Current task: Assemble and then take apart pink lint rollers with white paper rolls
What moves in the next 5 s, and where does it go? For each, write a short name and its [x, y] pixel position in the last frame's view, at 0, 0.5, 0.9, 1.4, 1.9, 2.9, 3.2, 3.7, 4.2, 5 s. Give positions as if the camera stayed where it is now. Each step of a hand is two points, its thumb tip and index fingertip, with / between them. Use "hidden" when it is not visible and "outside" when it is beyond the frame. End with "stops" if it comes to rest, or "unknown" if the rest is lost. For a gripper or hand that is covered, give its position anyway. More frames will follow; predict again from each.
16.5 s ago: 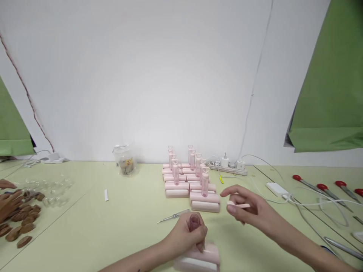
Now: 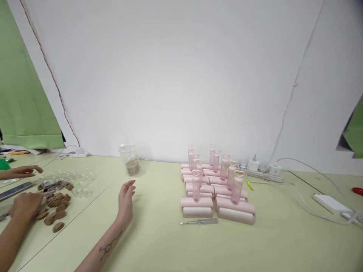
pink lint roller frame: [197, 202] [196, 202] [196, 207] [236, 227] [219, 260] [201, 257] [205, 269] [199, 265] outside [191, 254]
white paper roll: [197, 212] [197, 210] [195, 218] [198, 232] [202, 252] [187, 247] [190, 262] [188, 266] outside [176, 252]
translucent pink roller cover: [197, 215] [197, 214] [197, 223] [205, 233] [185, 229] stops
translucent pink roller handle: [196, 188] [196, 184] [206, 198] [293, 242] [253, 262] [234, 265] outside [238, 265] outside [276, 221]
pink handle cap with heart loop: [196, 174] [196, 169] [216, 189] [352, 255] outside outside outside [264, 260] [275, 269] [305, 237]
left hand: [133, 186]/[134, 183] [190, 217]/[181, 196] [189, 219]/[189, 204] [199, 242]/[197, 217] [212, 242]/[221, 250] [201, 243]/[204, 255] [209, 260]/[209, 266] outside/[211, 263] outside [193, 250]/[195, 245]

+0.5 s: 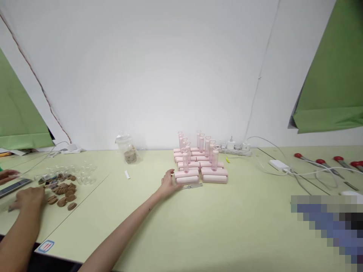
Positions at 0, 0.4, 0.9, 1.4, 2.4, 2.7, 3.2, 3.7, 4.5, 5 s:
pink lint roller frame: [187, 174] [186, 175] [213, 181] [201, 199] [189, 201] [192, 205] [188, 206] [218, 237] [182, 197] [175, 194]
white paper roll: [187, 180] [186, 182] [188, 189] [190, 198] [180, 199] [182, 205] [182, 208] [203, 242] [173, 200] [166, 195]
translucent pink roller cover: [187, 182] [187, 185] [193, 190] [178, 188] stops
translucent pink roller handle: [186, 161] [193, 168] [244, 180] [221, 194] [210, 199] [212, 200] [212, 200] [219, 207] [237, 172] [243, 174]
pink handle cap with heart loop: [185, 150] [200, 160] [270, 178] [245, 193] [230, 202] [234, 200] [228, 194] [233, 196] [252, 178] [257, 180]
left hand: [182, 185]/[175, 171] [181, 183]/[180, 174] [189, 196]/[187, 181] [196, 189]/[203, 194] [189, 194]/[192, 201] [195, 199]/[195, 205] [199, 213]/[196, 203] [202, 217]/[208, 215] [184, 194]/[185, 195] [175, 190]/[176, 190]

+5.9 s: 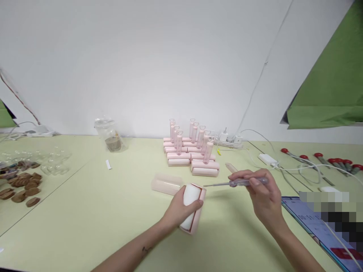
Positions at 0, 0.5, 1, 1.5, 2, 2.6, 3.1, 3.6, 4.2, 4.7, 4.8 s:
pink lint roller frame: [198, 212] [198, 213] [197, 217] [199, 216] [204, 189] stops
white paper roll: [189, 206] [190, 209] [190, 207] [192, 196] [187, 193] [186, 192] [186, 193] [186, 193] [188, 195] stops
clear-handled screwdriver: [237, 183] [226, 195] [222, 206] [219, 212] [232, 204] [232, 207] [230, 207] [226, 216] [232, 218] stops
left hand: [200, 201]/[196, 194] [200, 202]/[197, 194] [203, 205]/[196, 198] [202, 198]/[192, 190] [194, 199]/[192, 179] [194, 196]/[190, 179] [195, 196]/[190, 179] [193, 195]/[190, 179] [194, 199]/[192, 183] stops
right hand: [252, 177]/[251, 181] [232, 196]/[236, 198] [213, 199]/[205, 198] [209, 202]/[200, 200] [216, 194]/[210, 202] [217, 197]/[212, 206] [216, 199]/[207, 202] [211, 208]/[203, 213] [216, 205]/[215, 215] [216, 205]/[214, 217] [215, 205]/[211, 215]

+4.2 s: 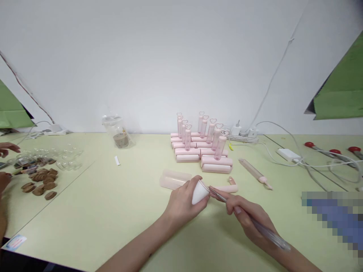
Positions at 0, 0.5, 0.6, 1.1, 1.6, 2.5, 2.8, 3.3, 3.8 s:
white paper roll: [199, 193] [201, 195] [200, 194] [199, 193] [179, 181] [157, 179] stops
clear-handled screwdriver: [252, 221] [254, 220] [252, 220] [248, 220] [230, 184] [141, 266] stops
pink roll end plug: [204, 187] [206, 189] [205, 188] [205, 187] [191, 176] hidden hidden hidden hidden
left hand: [206, 197]/[203, 180] [206, 199]/[202, 181] [206, 198]/[202, 180] [204, 195]/[199, 177] [185, 184]/[182, 167] [163, 179]/[158, 166] stops
right hand: [231, 204]/[231, 216] [231, 206]/[229, 218] [231, 205]/[227, 216] [227, 205]/[215, 200] [212, 172]/[202, 177] outside stops

